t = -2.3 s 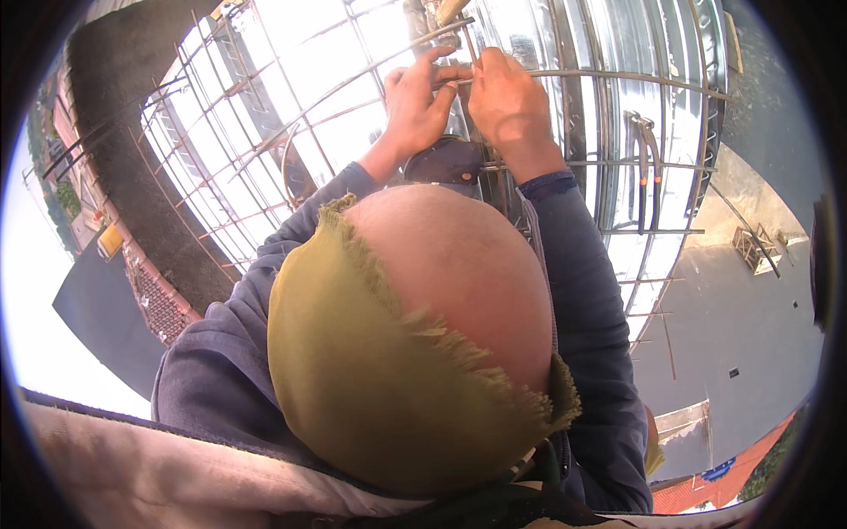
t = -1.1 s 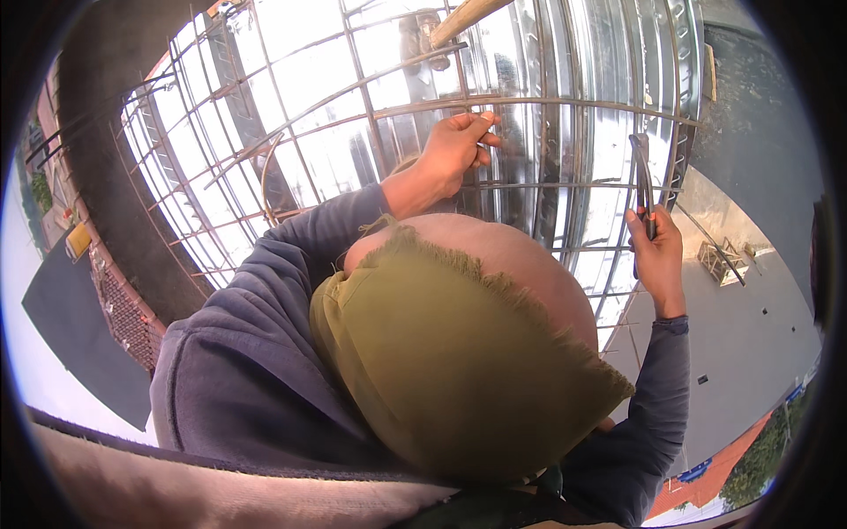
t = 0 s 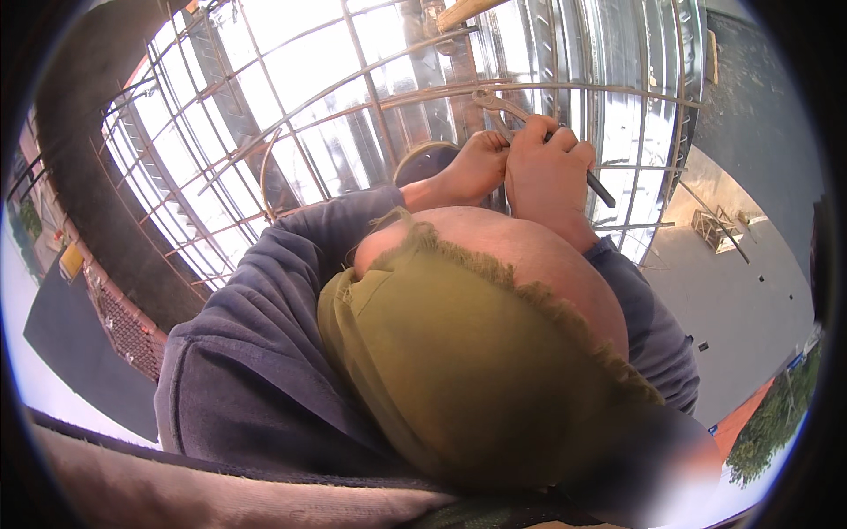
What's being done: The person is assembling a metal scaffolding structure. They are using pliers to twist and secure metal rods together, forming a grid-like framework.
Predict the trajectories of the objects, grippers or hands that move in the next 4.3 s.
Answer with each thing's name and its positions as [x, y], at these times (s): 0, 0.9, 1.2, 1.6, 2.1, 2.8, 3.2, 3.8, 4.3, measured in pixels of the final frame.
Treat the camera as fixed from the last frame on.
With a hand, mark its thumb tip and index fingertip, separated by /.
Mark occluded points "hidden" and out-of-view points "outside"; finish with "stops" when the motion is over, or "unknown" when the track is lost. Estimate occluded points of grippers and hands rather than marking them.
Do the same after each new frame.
black-handled pliers with orange bands: [545, 139] [540, 148] [526, 154] [532, 162] [518, 163] [520, 171] [524, 169] [539, 165] [520, 177]
left hand: [527, 154]/[535, 161] [534, 145]/[540, 133] [535, 156]/[550, 149] [520, 165]/[531, 155] [516, 158]/[527, 154] [506, 173]/[520, 167] [511, 167]/[531, 159] [534, 157]/[553, 153] [519, 174]/[519, 169]
right hand: [527, 157]/[544, 146] [573, 165]/[573, 139] [527, 186]/[530, 185] [553, 190]/[560, 168] [513, 199]/[519, 202] [518, 228]/[527, 217] [602, 238]/[594, 250] [551, 192]/[564, 165] [492, 199]/[515, 206]

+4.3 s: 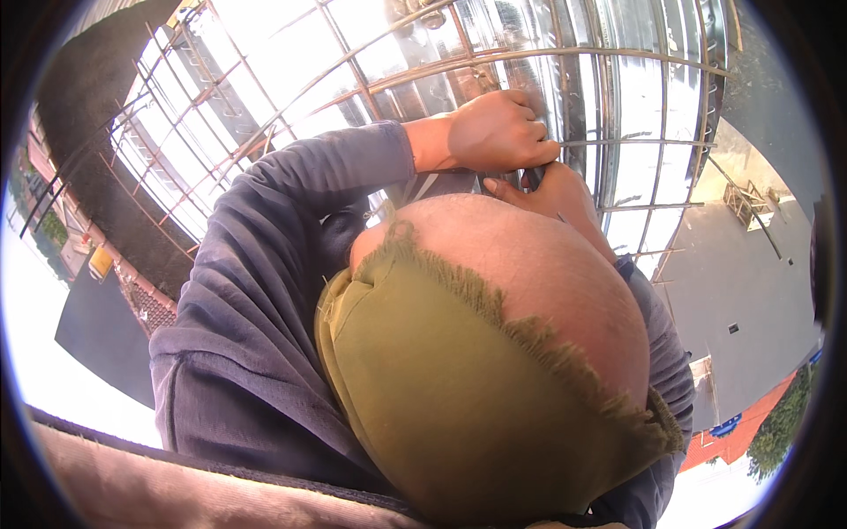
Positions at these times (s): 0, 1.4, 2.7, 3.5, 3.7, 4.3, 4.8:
black-handled pliers with orange bands: [525, 156] [543, 151] [618, 162] [560, 159] [560, 165] [647, 102] [645, 96]
left hand: [528, 151]/[526, 146] [538, 149]/[549, 144] [600, 121]/[598, 115] [520, 109]/[531, 105] [522, 110]/[529, 110] [501, 110]/[501, 106] [239, 259]/[244, 251]
right hand: [499, 181]/[527, 185] [538, 179]/[547, 171] [610, 215]/[600, 184] [566, 205]/[554, 189] [566, 216]/[552, 196] [632, 141]/[638, 126] [640, 110]/[652, 111]

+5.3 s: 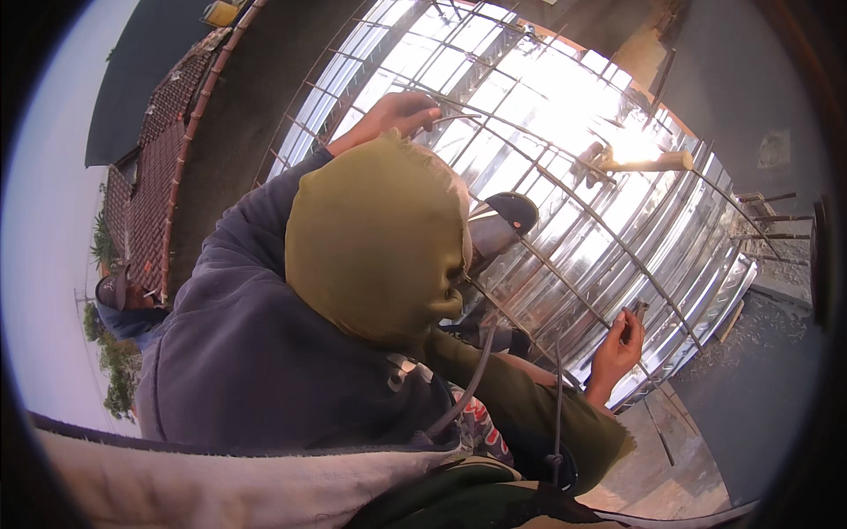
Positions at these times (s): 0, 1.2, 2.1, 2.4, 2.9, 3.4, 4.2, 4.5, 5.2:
left hand: [437, 114]/[435, 119] [296, 198]/[294, 196] [278, 223]/[272, 220] [351, 125]/[348, 124] [531, 207]/[541, 193] [525, 329]/[563, 310] outside outside outside
right hand: [621, 315]/[623, 310] [620, 330]/[636, 332] [605, 349]/[624, 345] [612, 354]/[625, 351] [527, 494]/[551, 475] [379, 493]/[385, 470] [221, 367]/[226, 356] [210, 377]/[215, 369] [196, 438]/[196, 427]

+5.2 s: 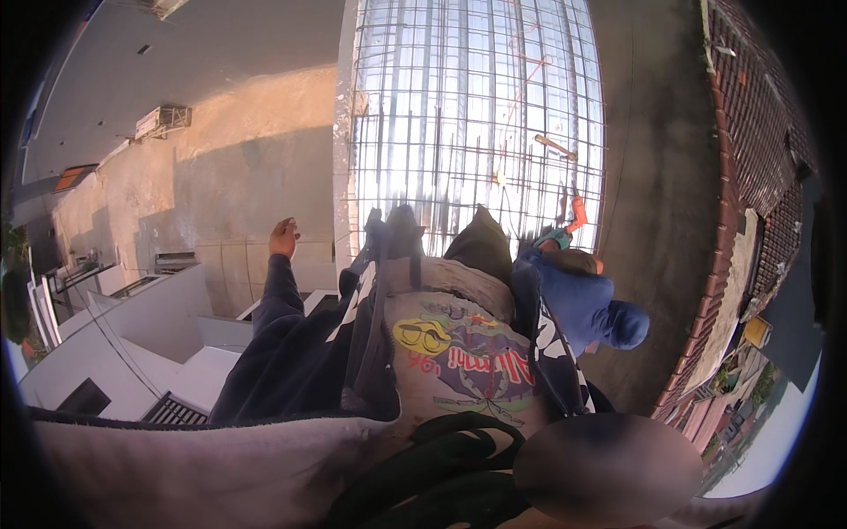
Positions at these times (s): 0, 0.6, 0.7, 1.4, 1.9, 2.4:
left hand: [293, 221]/[293, 219] [354, 134]/[347, 143] [368, 130]/[362, 139] outside outside outside
right hand: [531, 304]/[536, 304] [545, 165]/[547, 170] [578, 140]/[581, 145] [563, 37]/[565, 42] outside outside

